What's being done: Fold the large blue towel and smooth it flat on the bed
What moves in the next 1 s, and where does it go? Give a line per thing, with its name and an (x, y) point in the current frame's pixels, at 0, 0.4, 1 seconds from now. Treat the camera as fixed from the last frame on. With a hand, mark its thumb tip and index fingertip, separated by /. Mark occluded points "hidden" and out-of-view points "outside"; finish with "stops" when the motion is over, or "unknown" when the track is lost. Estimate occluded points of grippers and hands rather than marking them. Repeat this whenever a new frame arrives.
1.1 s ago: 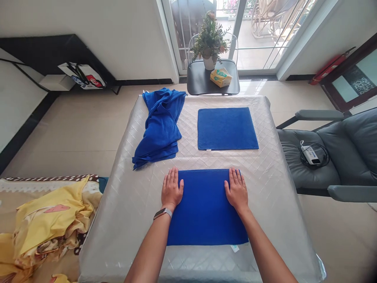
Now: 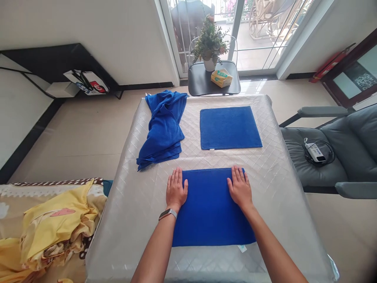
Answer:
right hand: (228, 180)/(231, 167) (232, 178)/(237, 166) (197, 203)/(200, 187)

